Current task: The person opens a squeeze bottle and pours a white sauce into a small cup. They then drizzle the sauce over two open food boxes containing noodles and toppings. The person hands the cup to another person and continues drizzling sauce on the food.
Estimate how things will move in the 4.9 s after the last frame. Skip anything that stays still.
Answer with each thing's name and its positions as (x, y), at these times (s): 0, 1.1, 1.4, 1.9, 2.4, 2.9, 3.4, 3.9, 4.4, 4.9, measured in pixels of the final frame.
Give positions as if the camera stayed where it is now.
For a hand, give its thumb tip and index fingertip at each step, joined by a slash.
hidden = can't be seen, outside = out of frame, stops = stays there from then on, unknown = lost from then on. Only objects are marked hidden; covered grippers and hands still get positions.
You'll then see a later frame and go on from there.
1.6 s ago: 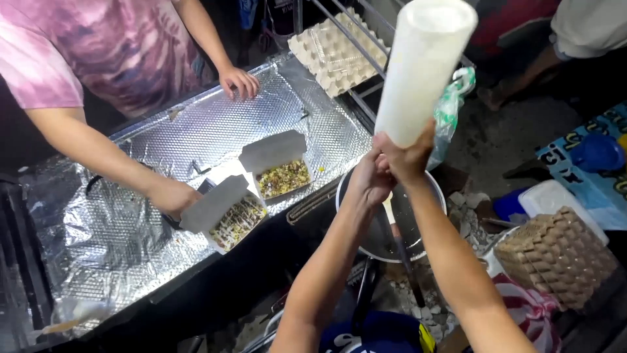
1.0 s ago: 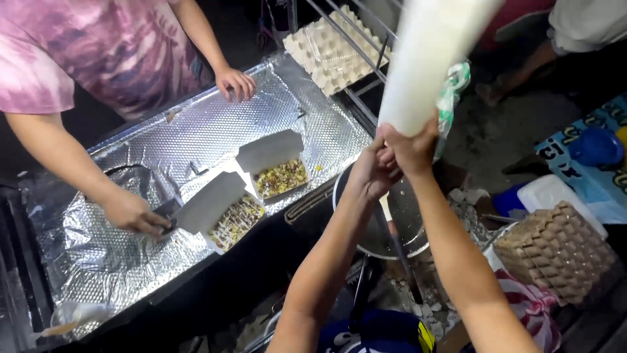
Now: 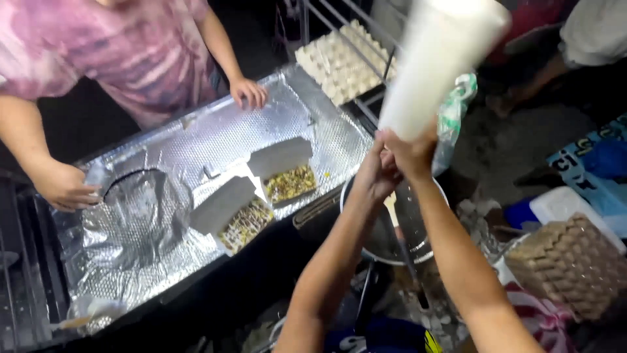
large white squeeze bottle: (436, 67) (431, 82) (496, 108) (431, 77) (449, 83) (413, 111) (398, 130) (409, 130) (406, 116) (405, 123)
left hand: (383, 139)/(402, 160) (382, 136)/(402, 150) (388, 135)/(409, 149) (388, 146)/(406, 156) (387, 142)/(407, 151) (392, 134)/(391, 154) (388, 123)/(403, 140) (382, 130)/(387, 161) (392, 136)/(396, 156) (385, 128)/(396, 142)
right hand: (395, 146)/(433, 129) (386, 142)/(424, 118) (389, 140)/(423, 121) (387, 139)/(420, 117) (390, 138)/(428, 116) (397, 127)/(427, 125) (384, 113)/(385, 122) (391, 130)/(404, 124) (402, 129)/(413, 129) (391, 129)/(399, 140)

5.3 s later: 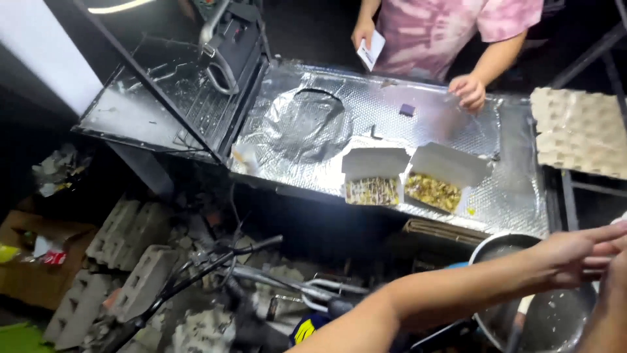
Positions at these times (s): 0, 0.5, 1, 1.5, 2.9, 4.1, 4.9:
large white squeeze bottle: (611, 201) (540, 186) (476, 151) (425, 132) (383, 138) (399, 147) (416, 150)
left hand: (624, 216)/(620, 228) (497, 188)/(502, 184) (393, 181)/(403, 183) (346, 172)/(340, 170) (290, 202)/(292, 198) (282, 215)/(281, 211) (282, 215)/(282, 213)

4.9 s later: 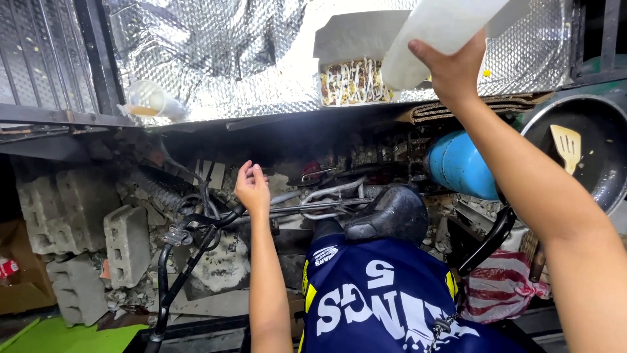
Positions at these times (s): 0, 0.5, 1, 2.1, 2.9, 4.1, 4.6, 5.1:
large white squeeze bottle: (443, 27) (392, 24) (427, 8) outside outside hidden outside (526, 0)
right hand: (413, 41)/(452, 12) (359, 42)/(392, 10) (385, 26)/outside (466, 7)/outside outside unknown

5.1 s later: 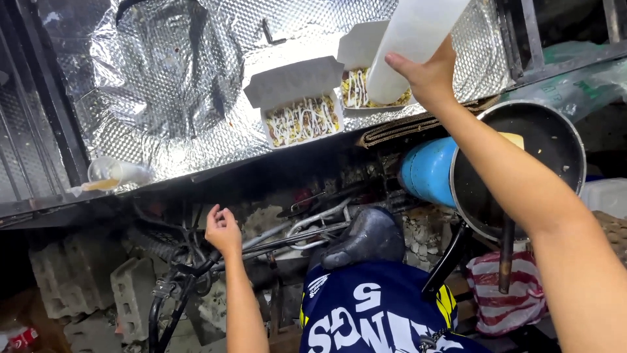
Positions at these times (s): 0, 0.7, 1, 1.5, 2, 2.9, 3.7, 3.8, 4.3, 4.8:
large white squeeze bottle: (416, 37) (425, 36) (429, 28) (459, 17) (466, 11) outside (437, 27) (437, 24) (448, 31) (452, 35)
right hand: (390, 56)/(419, 26) (404, 39)/(432, 12) (418, 20)/outside (444, 6)/outside unknown

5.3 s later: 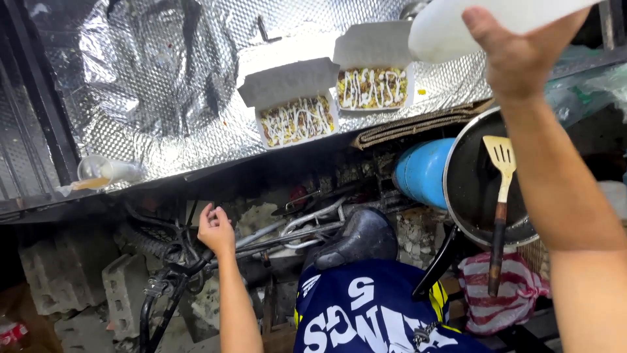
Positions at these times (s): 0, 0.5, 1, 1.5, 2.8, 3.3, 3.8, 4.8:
large white squeeze bottle: (480, 18) (418, 38) (425, 35) (437, 26) (436, 31) (478, 31) (518, 30) (426, 45)
right hand: (459, 9)/outside (400, 40)/(435, 8) (413, 27)/(439, 3) (420, 18)/outside (423, 24)/outside unknown

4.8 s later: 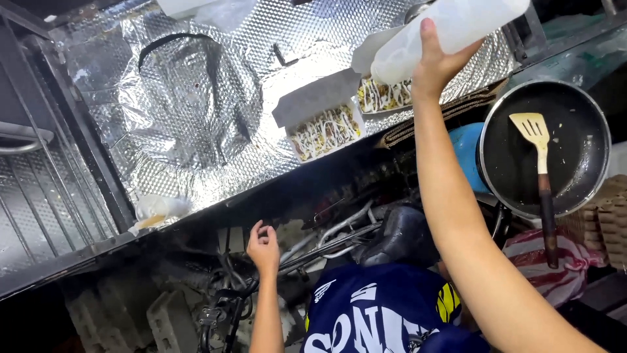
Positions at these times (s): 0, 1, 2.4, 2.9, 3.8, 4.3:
large white squeeze bottle: (449, 34) (520, 36) (455, 48) (469, 47) (375, 72) (366, 83)
right hand: (427, 23)/(482, 15) (461, 28)/(531, 27) (433, 42)/(490, 37) (446, 40)/(504, 36) (349, 98)/(400, 69) (333, 100)/(376, 68)

